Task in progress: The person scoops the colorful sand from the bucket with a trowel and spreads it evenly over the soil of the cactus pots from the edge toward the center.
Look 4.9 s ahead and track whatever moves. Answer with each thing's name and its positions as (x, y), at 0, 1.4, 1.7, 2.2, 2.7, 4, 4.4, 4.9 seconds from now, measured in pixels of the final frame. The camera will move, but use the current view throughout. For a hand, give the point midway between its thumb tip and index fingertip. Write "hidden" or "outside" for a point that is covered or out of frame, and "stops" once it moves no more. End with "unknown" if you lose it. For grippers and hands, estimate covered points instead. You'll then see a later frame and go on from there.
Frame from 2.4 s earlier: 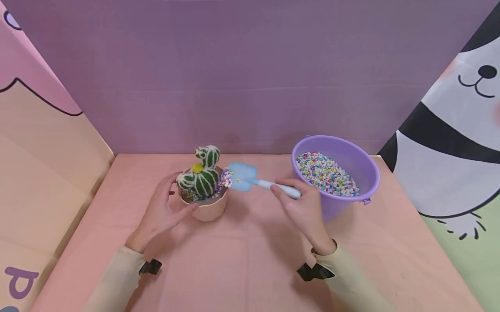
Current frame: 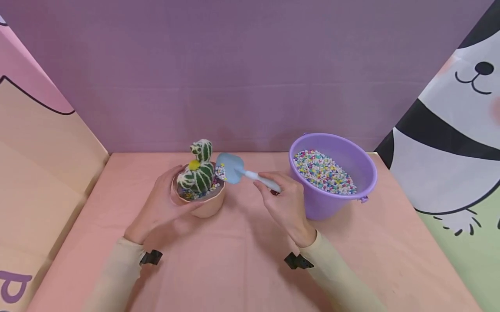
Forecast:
light blue trowel: (242, 172) (240, 172) (235, 171) (240, 171) (245, 177) (280, 170) (296, 167) (311, 164)
left hand: (210, 183) (207, 184) (206, 183) (207, 184) (207, 184) (211, 183) (236, 183) (259, 183)
right hand: (266, 179) (262, 179) (259, 181) (263, 182) (270, 184) (310, 177) (327, 173) (341, 171)

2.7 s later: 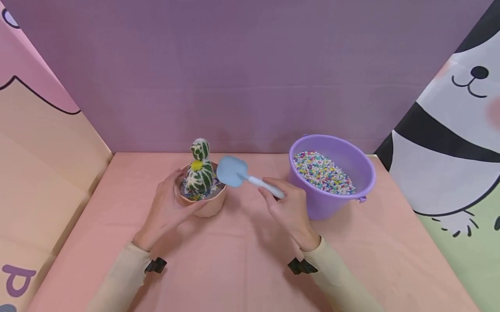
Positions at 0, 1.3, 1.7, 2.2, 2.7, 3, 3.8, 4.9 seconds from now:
light blue trowel: (245, 177) (280, 170) (296, 167) (311, 164) (326, 166) (329, 168) (348, 177) (336, 174)
left hand: (209, 183) (212, 181) (237, 181) (260, 182) (284, 185) (300, 185) (309, 174) (311, 175)
right hand: (270, 184) (309, 177) (326, 173) (340, 171) (354, 174) (355, 174) (370, 179) (360, 175)

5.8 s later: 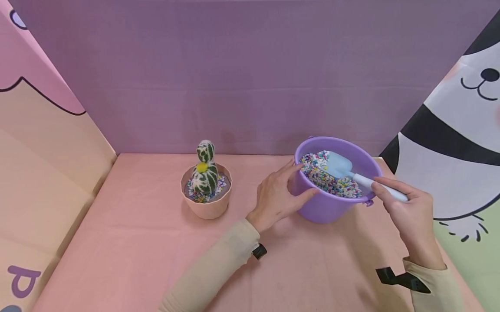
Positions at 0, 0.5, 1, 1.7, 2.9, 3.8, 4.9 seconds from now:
light blue trowel: (349, 173) (349, 178) (350, 175) (345, 174) (314, 177) (293, 183) (258, 184)
left hand: (317, 176) (318, 175) (317, 176) (304, 176) (261, 205) (222, 212) (203, 189)
right hand: (378, 181) (379, 183) (380, 183) (375, 182) (347, 183) (325, 187) (286, 187)

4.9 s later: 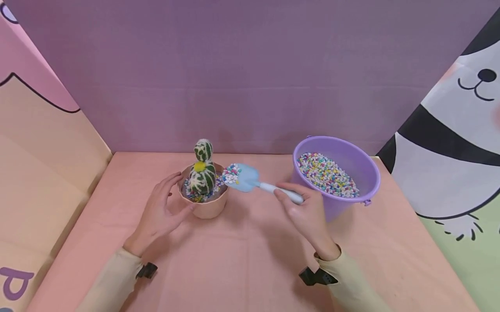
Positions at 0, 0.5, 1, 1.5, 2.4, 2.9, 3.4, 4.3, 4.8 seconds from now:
light blue trowel: (256, 184) (250, 182) (246, 180) (245, 179) (247, 179) (246, 180) (245, 179) (243, 178) (240, 177)
left hand: (200, 188) (203, 187) (203, 185) (204, 186) (207, 186) (213, 185) (210, 185) stops
right hand: (284, 187) (274, 186) (269, 185) (268, 185) (269, 186) (269, 188) (268, 188) stops

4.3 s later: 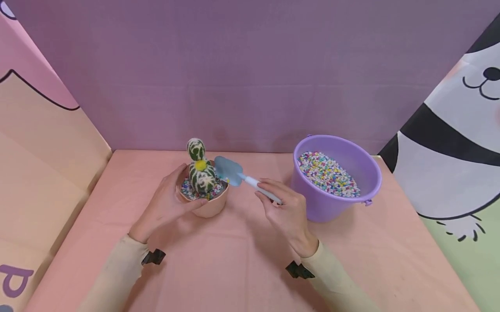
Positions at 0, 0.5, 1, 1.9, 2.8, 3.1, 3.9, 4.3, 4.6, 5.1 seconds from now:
light blue trowel: (242, 177) (239, 177) (241, 177) (252, 177) (258, 174) (265, 172) (287, 169) (307, 166) (319, 164) (329, 164)
left hand: (210, 180) (208, 181) (209, 183) (202, 178) (202, 175) (212, 178) (260, 192) (277, 189) (283, 183) (299, 182)
right hand: (266, 188) (264, 187) (266, 188) (278, 185) (288, 181) (295, 179) (319, 173) (339, 170) (349, 169) (359, 168)

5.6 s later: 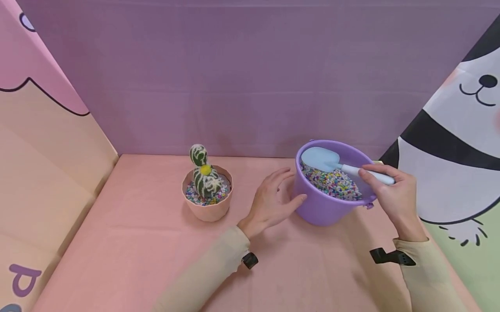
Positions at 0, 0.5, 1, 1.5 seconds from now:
light blue trowel: (338, 166) (337, 168) (337, 176) (336, 178)
right hand: (367, 168) (365, 171) (363, 177) (359, 180)

